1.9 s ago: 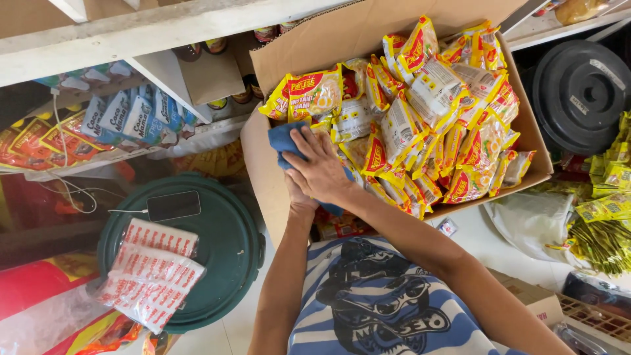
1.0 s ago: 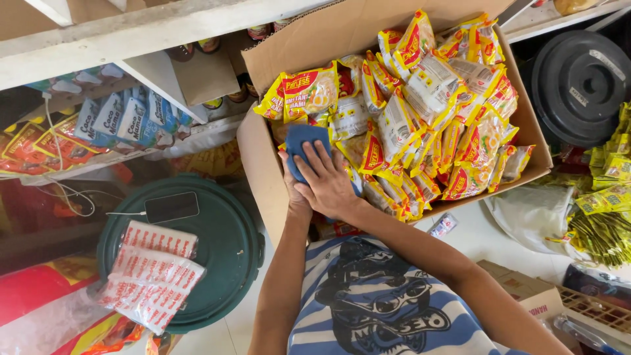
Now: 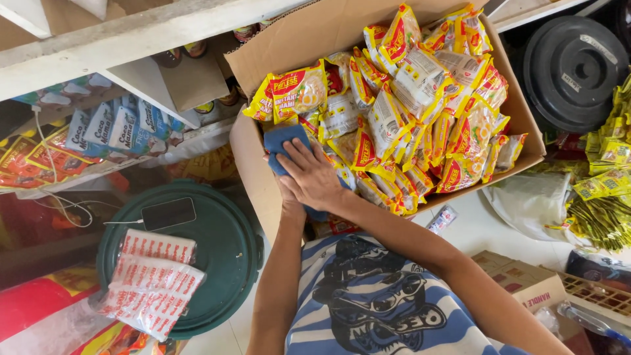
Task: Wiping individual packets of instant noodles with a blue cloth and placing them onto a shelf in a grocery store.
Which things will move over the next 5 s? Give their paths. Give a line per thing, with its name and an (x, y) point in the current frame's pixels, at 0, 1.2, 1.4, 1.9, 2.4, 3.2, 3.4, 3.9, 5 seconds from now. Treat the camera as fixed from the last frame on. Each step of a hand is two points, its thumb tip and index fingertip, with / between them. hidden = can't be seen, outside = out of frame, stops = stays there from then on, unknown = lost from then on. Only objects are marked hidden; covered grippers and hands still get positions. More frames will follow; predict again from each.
blue cloth: (298, 161) (298, 159) (307, 154) (326, 159) (324, 145) (310, 164) (319, 161) (312, 160) (291, 156)
yellow instant noodle packet: (299, 148) (302, 151) (292, 165) (298, 160) (297, 160) (293, 167) (297, 163) (293, 150) (296, 147)
left hand: (280, 174)/(281, 150) (277, 167)/(288, 150) (262, 157)/(292, 145) (271, 153)/(301, 141) (270, 159)/(299, 150) (278, 157)/(298, 146) (276, 156)/(301, 144) (278, 158)/(298, 149) (265, 161)/(294, 153)
right hand: (279, 177)/(276, 155) (292, 178)/(286, 158) (299, 162)/(294, 145) (319, 128)/(312, 128) (306, 166)/(312, 137) (282, 139)/(282, 131) (303, 128)/(300, 120) (299, 197)/(299, 166) (286, 179)/(276, 166)

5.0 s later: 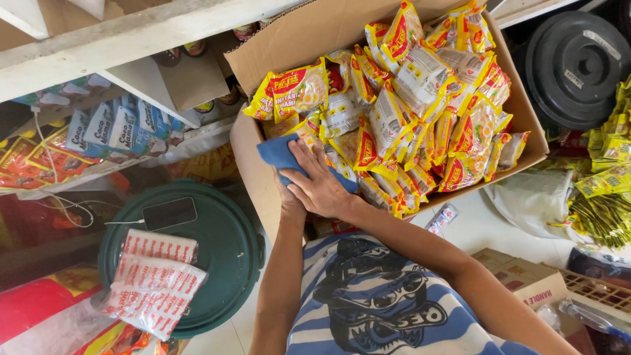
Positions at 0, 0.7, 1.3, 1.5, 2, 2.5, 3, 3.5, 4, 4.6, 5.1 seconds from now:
blue cloth: (294, 161) (311, 166) (321, 169) (326, 169) (308, 154) (306, 176) (346, 164) (306, 165) (328, 162) (359, 183) (390, 187)
yellow instant noodle packet: (299, 150) (295, 151) (295, 158) (297, 158) (292, 163) (304, 153) (305, 160) (308, 151) (301, 173) (318, 174) (341, 178)
left hand: (268, 165)/(296, 156) (271, 149)/(305, 142) (271, 156)/(297, 144) (266, 151)/(295, 139) (274, 154)/(290, 143) (286, 170)/(307, 153) (271, 160)/(297, 144) (282, 169)/(295, 145) (272, 173)/(293, 152) (305, 176)/(321, 149) (303, 184)/(327, 151)
right hand: (289, 184)/(279, 171) (298, 192)/(296, 162) (308, 151)/(315, 121) (316, 178)/(323, 150) (294, 148)/(289, 124) (295, 202)/(283, 184) (351, 156)/(350, 130) (291, 190)/(283, 164) (317, 160)/(319, 133) (344, 182)/(337, 153) (392, 151)/(381, 126)

